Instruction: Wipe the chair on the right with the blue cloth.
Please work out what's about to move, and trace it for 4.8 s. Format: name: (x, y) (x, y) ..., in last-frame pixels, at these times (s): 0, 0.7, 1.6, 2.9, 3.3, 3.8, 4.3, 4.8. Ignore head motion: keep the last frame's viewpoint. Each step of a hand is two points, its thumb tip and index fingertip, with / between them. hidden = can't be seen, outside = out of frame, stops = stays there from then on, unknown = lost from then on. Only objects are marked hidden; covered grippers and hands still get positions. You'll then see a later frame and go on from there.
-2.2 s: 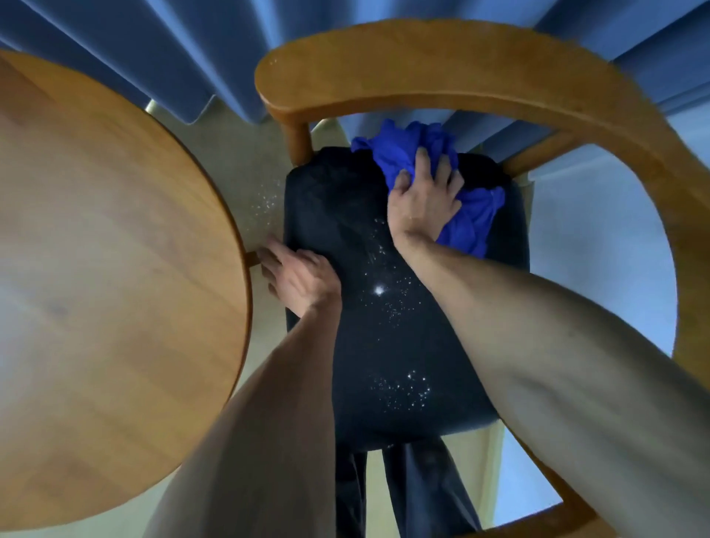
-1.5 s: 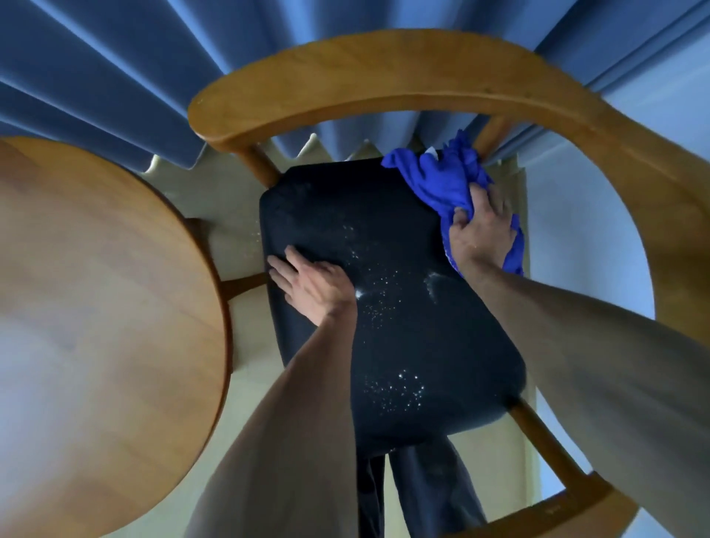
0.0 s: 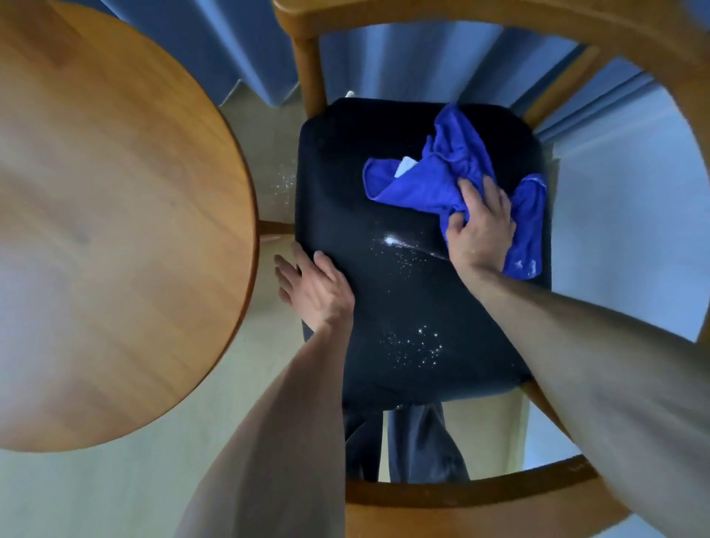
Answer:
blue cloth: (460, 186) (514, 201) (370, 226) (329, 244) (428, 270) (526, 360) (456, 264) (307, 186)
left hand: (311, 255)/(287, 246) (321, 263)/(295, 249) (311, 289)/(288, 267) (264, 343)/(238, 315) (301, 326)/(275, 296) (347, 332)/(328, 300) (286, 351)/(259, 328) (242, 368)/(228, 353)
right hand: (463, 215)/(465, 184) (515, 218)/(535, 203) (376, 254)/(367, 222) (296, 274)/(302, 234) (434, 297)/(442, 274) (550, 347)/(568, 346) (407, 270)/(426, 252) (263, 220)/(275, 182)

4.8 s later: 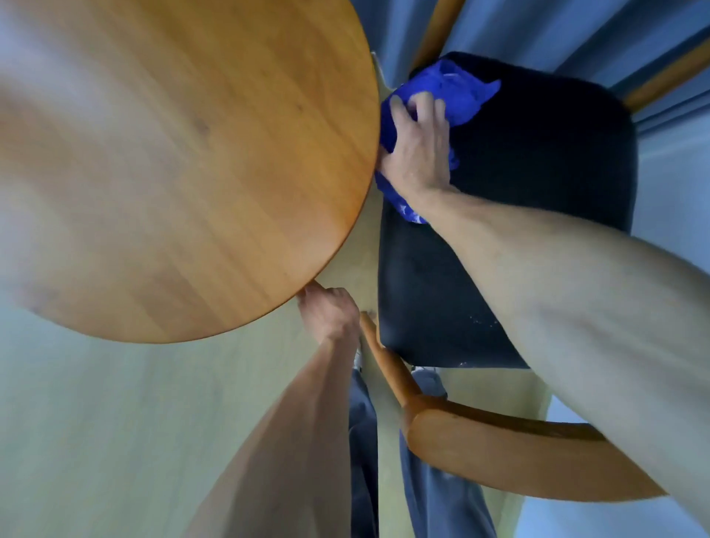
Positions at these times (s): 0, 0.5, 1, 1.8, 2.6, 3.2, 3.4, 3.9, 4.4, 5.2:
blue cloth: (430, 116) (396, 202) (374, 269) (449, 336) (518, 269) (466, 310) (477, 314) (602, 262) (563, 285) (538, 297)
left hand: (324, 294)/(307, 280) (313, 282)/(323, 280) (330, 294)/(309, 273) (415, 284)/(402, 262) (418, 271)/(400, 256) (448, 270)/(429, 250) (469, 265)/(450, 250) (478, 270)/(464, 245) (476, 272)/(464, 254) (510, 468)/(500, 440)
right hand: (376, 146)/(396, 109) (359, 228)/(367, 205) (374, 297)/(371, 282) (489, 339)/(480, 324) (520, 297)/(540, 272) (493, 347)/(499, 323) (506, 339)/(515, 319) (650, 265)/(651, 232) (557, 312)/(588, 298) (678, 475)/(676, 463)

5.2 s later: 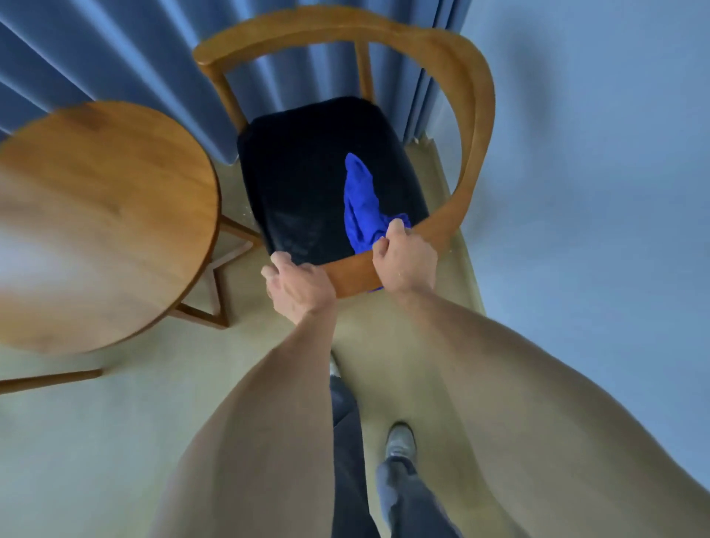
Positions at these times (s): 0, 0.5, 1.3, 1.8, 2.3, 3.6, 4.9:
blue cloth: (365, 216) (365, 216) (370, 225) (321, 286) (368, 259) (338, 285) hidden
left hand: (297, 270)/(292, 263) (343, 367)/(340, 350) (347, 308)/(343, 305) (328, 317)/(325, 311) (353, 317)/(346, 311) (339, 328)/(333, 324) (350, 253)/(345, 244)
right hand: (387, 237)/(394, 236) (406, 372)/(410, 364) (354, 232)/(368, 213) (302, 289)/(293, 276) (371, 266)/(370, 248) (344, 307)/(337, 289) unknown

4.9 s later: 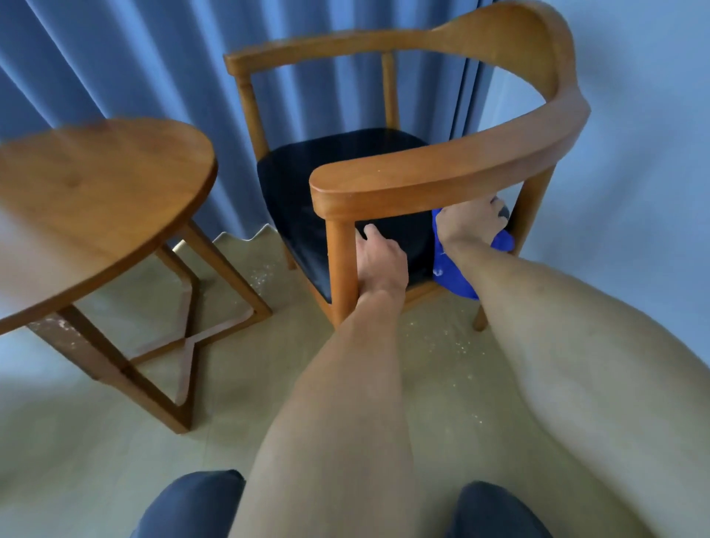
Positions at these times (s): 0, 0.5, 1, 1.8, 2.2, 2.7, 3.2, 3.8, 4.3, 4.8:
blue cloth: hidden hidden (371, 283) (464, 319) (399, 167) (153, 203) (310, 166) (524, 102) (463, 53) (356, 187)

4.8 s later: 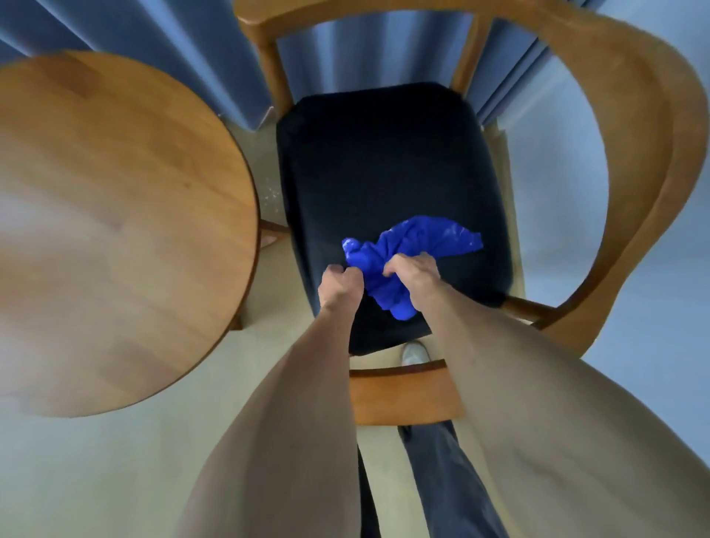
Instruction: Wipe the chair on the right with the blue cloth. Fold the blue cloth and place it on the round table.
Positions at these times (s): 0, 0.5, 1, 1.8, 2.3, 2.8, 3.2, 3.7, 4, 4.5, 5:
blue cloth: (402, 257) (244, 232) outside outside outside outside outside outside outside outside outside
left hand: (354, 276)/(359, 280) (206, 234)/(214, 239) outside unknown
right hand: (382, 270)/(401, 266) (247, 171)/(245, 193) outside outside outside outside outside unknown

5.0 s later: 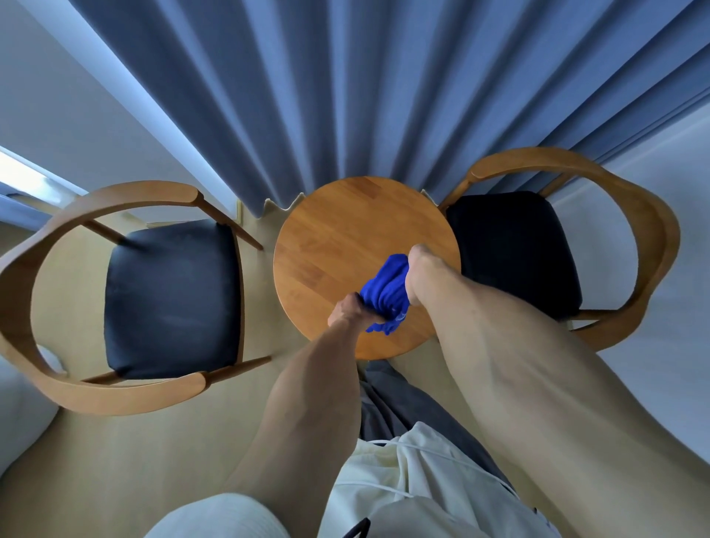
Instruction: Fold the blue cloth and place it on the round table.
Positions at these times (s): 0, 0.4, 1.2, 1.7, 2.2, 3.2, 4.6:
blue cloth: (386, 292) (375, 315) (365, 220) (358, 302) (361, 297) (387, 298) (365, 267)
left hand: (394, 322)/(373, 311) (330, 311)/(331, 305) (299, 236)/(301, 221) (312, 330)/(316, 326) (319, 289)/(314, 278) (376, 303)/(377, 308) (345, 296)/(340, 297)
right hand: (415, 257)/(412, 269) (414, 279)/(406, 284) (429, 224)/(423, 212) (402, 322)/(399, 317) (405, 291)/(409, 276) (405, 300)/(410, 310) (386, 297)/(386, 299)

